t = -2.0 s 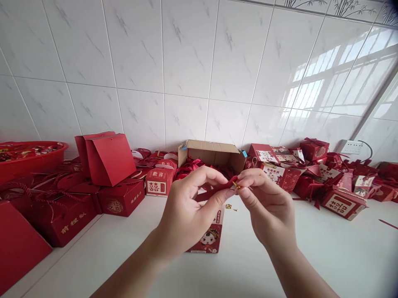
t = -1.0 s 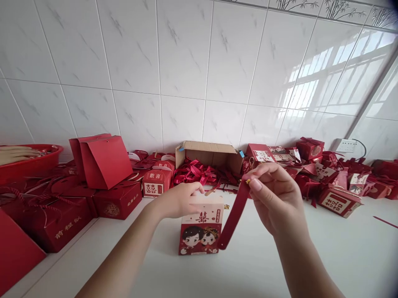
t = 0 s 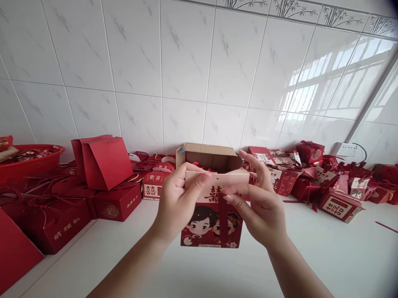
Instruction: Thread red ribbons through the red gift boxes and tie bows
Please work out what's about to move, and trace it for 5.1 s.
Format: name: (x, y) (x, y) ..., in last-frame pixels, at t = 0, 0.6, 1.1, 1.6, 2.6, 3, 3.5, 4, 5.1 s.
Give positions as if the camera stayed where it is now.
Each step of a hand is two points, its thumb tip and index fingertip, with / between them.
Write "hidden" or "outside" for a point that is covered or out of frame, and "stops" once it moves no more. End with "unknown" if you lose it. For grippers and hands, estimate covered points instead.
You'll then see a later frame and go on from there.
red and cream gift box with two cartoon faces: (213, 211) (213, 209) (215, 215) (231, 204) (230, 214) (235, 214) (233, 215) (233, 212) (284, 195)
red ribbon strap: (223, 219) (216, 215) (218, 214) (230, 188) (213, 229) (209, 221) (212, 226) (209, 221) hidden
left hand: (209, 173)/(207, 177) (208, 175)/(205, 182) (214, 182)/(212, 189) (227, 199)/(212, 170) (207, 217)/(226, 208) (212, 209)/(220, 213) (215, 220)/(224, 223) (205, 207)/(222, 213) (200, 174)/(173, 132)
right hand: (228, 192)/(222, 194) (227, 196)/(223, 198) (228, 194)/(224, 195) (239, 182)/(249, 172) (232, 222)/(239, 222) (232, 216)/(238, 214) (230, 217)/(237, 215) (232, 208)/(235, 217) (280, 169)/(287, 170)

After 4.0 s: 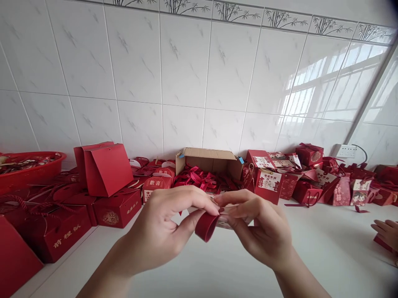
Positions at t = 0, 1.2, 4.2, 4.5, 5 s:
red and cream gift box with two cartoon faces: (228, 217) (282, 199) (362, 226) hidden hidden
tan ribbon strap: hidden hidden (199, 176) (198, 175) (214, 182)
left hand: (202, 212)/(219, 218) (198, 180)/(172, 140) (199, 178)/(196, 189) (199, 179)/(195, 190) (215, 189)/(217, 185)
right hand: (228, 213)/(231, 222) (278, 173)/(286, 173) unknown

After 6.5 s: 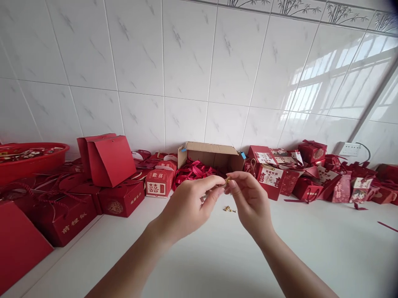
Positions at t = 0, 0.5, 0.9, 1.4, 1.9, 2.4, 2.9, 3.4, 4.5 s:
tan ribbon strap: (215, 189) (215, 217) (257, 203) (234, 212) (227, 210) (221, 213) (234, 199) (221, 197) (196, 196)
small gold fastener: (227, 180) (223, 186) (272, 171) (252, 184) (248, 186) (243, 187) (238, 188) (234, 188) hidden
plain red gift box: (113, 161) (113, 160) (116, 157) (201, 199) (225, 210) (228, 207) (224, 201) (229, 209) (218, 222)
left hand: (221, 191)/(229, 192) (117, 160)/(97, 159) (115, 150)/(104, 148) (206, 175)/(188, 138) (220, 185)/(218, 187) (219, 187)/(217, 189) (234, 208)/(230, 193) (227, 197)/(223, 189) (193, 175)/(182, 154)
right hand: (230, 182)/(228, 179) (227, 187)/(224, 186) (273, 173)/(272, 170) (258, 187)/(254, 183) (252, 199)/(249, 199) (240, 197)/(234, 197) (241, 192)/(245, 185) (240, 190)/(236, 184) (217, 223)/(231, 217)

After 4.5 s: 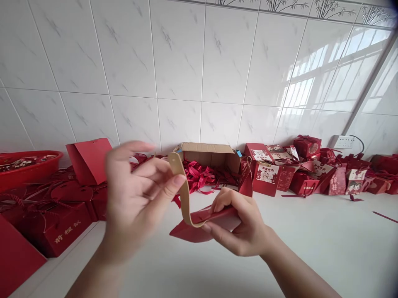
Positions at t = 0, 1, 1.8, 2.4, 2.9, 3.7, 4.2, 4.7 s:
tan ribbon strap: (185, 199) (196, 202) (210, 222) (208, 219) (206, 215) (211, 181) (277, 165) hidden
plain red gift box: (208, 223) (225, 203) (232, 199) (235, 199) (226, 194) (225, 210) (271, 188) (267, 180)
left hand: (180, 178)/(167, 157) (202, 194)/(213, 195) (225, 226)/(227, 209) (215, 215)/(227, 209) (212, 206)/(224, 204) (209, 192)/(209, 170) (161, 166)/(143, 143) unknown
right hand: (208, 225)/(222, 218) (226, 210)/(237, 209) (227, 209)/(240, 210) (229, 208)/(241, 211) (227, 205)/(234, 214) (224, 187)/(237, 188) (276, 172)/(277, 171) (251, 164)/(251, 161)

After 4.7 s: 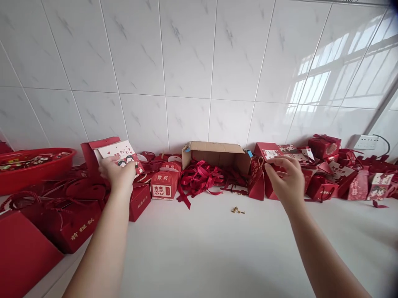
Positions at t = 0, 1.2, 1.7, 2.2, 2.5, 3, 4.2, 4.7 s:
gift box with bride and groom picture: hidden (252, 189) (184, 217) (164, 209) (173, 215) (180, 228) (209, 256) (209, 254)
right hand: (268, 165)/(268, 162) (250, 181)/(268, 150) (239, 208)/(244, 199) (245, 220)/(244, 213) (247, 218)/(247, 212) (246, 218)/(247, 210) (238, 181)/(240, 178) (240, 178)/(240, 176)

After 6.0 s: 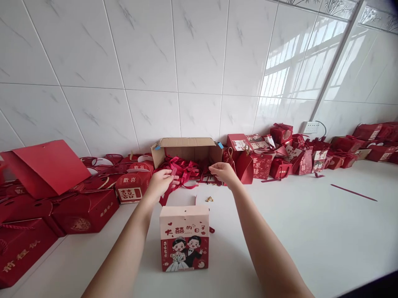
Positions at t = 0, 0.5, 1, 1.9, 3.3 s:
red ribbon strap: (169, 189) (189, 165) (184, 171) (187, 172) (187, 175)
left hand: (179, 171)/(178, 170) (192, 172)/(195, 159) (186, 180)/(192, 164) (191, 178)/(197, 166) (192, 184)/(199, 168)
right hand: (210, 167)/(210, 170) (197, 170)/(197, 168) (195, 174)/(194, 174) (199, 174)/(198, 175) (194, 173)/(200, 169)

